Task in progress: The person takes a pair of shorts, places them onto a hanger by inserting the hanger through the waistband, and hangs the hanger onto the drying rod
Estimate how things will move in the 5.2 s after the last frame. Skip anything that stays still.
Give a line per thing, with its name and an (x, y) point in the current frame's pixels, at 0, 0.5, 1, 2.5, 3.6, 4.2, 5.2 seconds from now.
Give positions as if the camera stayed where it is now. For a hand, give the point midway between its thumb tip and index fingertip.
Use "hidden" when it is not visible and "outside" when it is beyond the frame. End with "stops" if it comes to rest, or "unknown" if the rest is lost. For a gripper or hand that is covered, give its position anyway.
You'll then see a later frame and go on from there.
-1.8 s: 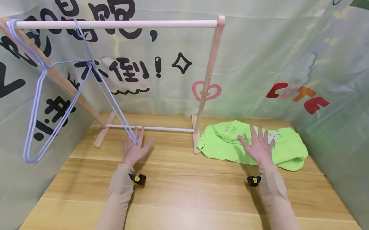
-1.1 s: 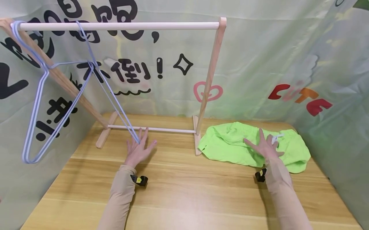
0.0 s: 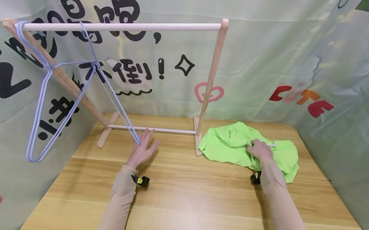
neon green shorts: (246, 147) (245, 145) (237, 134) (206, 161) (204, 160) (204, 152) (206, 137)
left hand: (158, 136) (159, 136) (161, 134) (180, 154) (174, 149) (172, 137) (170, 107)
right hand: (253, 144) (257, 140) (256, 138) (214, 146) (227, 141) (240, 129) (253, 106)

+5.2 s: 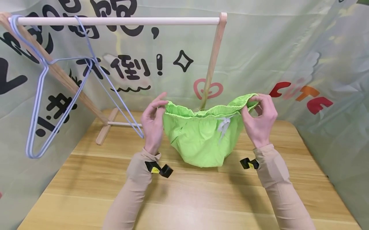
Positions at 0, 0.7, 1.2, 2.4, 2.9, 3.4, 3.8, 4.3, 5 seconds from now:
neon green shorts: (205, 134) (202, 114) (206, 134) (202, 155) (200, 157) stops
left hand: (169, 103) (157, 66) (170, 96) (163, 133) (164, 136) (167, 137) (158, 127) (123, 120) (98, 113)
right hand: (252, 102) (262, 91) (252, 110) (244, 139) (239, 141) (238, 142) (241, 143) (238, 143) (236, 141)

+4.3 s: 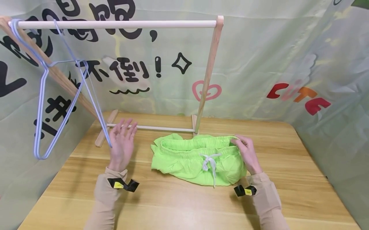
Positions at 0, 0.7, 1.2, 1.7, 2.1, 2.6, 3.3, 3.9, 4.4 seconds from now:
light blue wire hanger: (90, 91) (90, 91) (90, 91) (101, 84) (99, 80) (98, 89) (120, 100) (134, 112) (131, 120)
left hand: (122, 122) (97, 115) (106, 114) (113, 108) (114, 111) (116, 122) (125, 130) (123, 139) (112, 151)

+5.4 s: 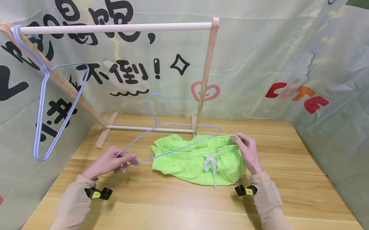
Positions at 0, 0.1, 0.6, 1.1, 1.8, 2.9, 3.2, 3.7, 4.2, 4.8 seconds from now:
light blue wire hanger: (161, 139) (163, 138) (165, 139) (168, 140) (172, 142) stops
left hand: (137, 161) (138, 160) (138, 160) (141, 158) (142, 156) (142, 155) (142, 156) (142, 156) (144, 155) (141, 157)

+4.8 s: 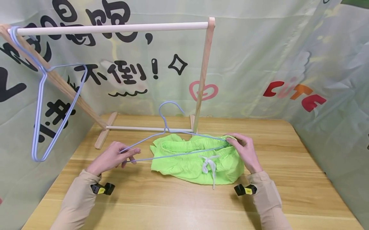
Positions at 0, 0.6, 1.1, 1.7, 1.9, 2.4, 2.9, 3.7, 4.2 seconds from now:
light blue wire hanger: (170, 142) (171, 142) (169, 142) (170, 142) (170, 142) (170, 142) (175, 143) (181, 144) (191, 147)
left hand: (140, 157) (140, 157) (140, 155) (140, 158) (139, 158) (139, 158) (144, 157) (151, 154) (160, 151)

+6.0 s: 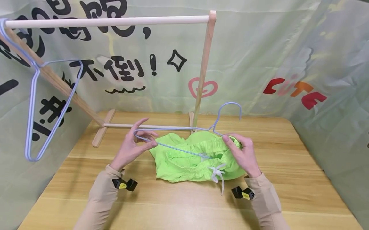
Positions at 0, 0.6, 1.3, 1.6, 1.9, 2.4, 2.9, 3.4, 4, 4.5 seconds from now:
light blue wire hanger: (207, 141) (210, 138) (212, 136) (214, 135) (214, 134) (216, 134) (216, 133) (218, 135) (223, 133) (224, 134)
left hand: (155, 131) (176, 150) (172, 165) (168, 154) (160, 139) (154, 127) (148, 123) (146, 121) (149, 127) (152, 127)
right hand: (228, 139) (230, 138) (231, 136) (234, 135) (235, 135) (234, 135) (237, 135) (241, 142) (244, 138) (244, 136)

